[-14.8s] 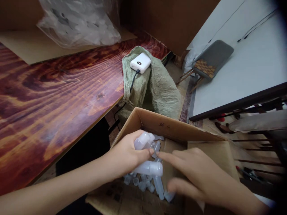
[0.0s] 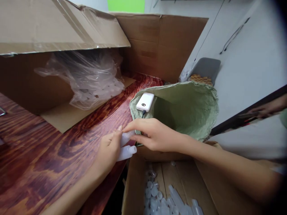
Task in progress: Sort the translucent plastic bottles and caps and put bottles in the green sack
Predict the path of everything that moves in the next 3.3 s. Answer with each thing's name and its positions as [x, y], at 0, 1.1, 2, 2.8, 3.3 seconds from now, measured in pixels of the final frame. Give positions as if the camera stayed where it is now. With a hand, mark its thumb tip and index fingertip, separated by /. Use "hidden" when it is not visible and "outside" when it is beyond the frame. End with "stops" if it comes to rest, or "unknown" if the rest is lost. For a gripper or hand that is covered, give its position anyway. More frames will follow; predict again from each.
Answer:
translucent plastic cap: hidden hidden [139, 143] [133, 150] [134, 154]
left hand: [125, 130]/[126, 142] [128, 129]/[127, 146] [122, 125]/[121, 142] [124, 125]/[122, 143] [124, 127]/[120, 146]
right hand: [130, 138]/[122, 133] [131, 136]/[136, 134] [135, 150]/[132, 145] [132, 153]/[132, 152] [135, 176]/[132, 149]

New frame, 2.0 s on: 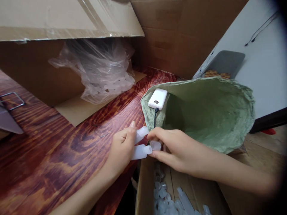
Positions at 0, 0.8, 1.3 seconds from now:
translucent plastic cap: [156, 145] [149, 154] [150, 158]
right hand: [151, 153]/[148, 147] [150, 157]/[147, 155] [154, 184]/[147, 152]

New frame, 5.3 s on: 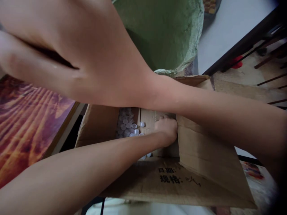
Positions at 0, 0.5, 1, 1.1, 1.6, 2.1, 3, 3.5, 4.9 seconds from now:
bunch of translucent plastic bottles: hidden hidden [129, 159] [131, 162] [129, 155] [131, 155] [131, 154] [135, 162] [114, 135]
handful of translucent plastic caps: hidden hidden hidden hidden hidden [155, 152] [141, 127] hidden [109, 108]

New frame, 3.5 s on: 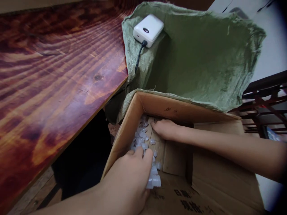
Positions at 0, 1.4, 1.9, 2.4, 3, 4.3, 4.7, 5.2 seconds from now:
bunch of translucent plastic bottles: [153, 177] [146, 144] [146, 140] [146, 137] [152, 146] [148, 148] [147, 149] [146, 150]
handful of translucent plastic caps: hidden [162, 118] [163, 122] [165, 125] [170, 124] [179, 122] [179, 123] [184, 126]
translucent plastic bottle: hidden [142, 137] hidden hidden [153, 136] [146, 138] [146, 138] [151, 140]
left hand: [142, 185]/[148, 166] [158, 155]/[141, 113] unknown
right hand: [153, 133]/[154, 128] [146, 118]/[143, 125] unknown

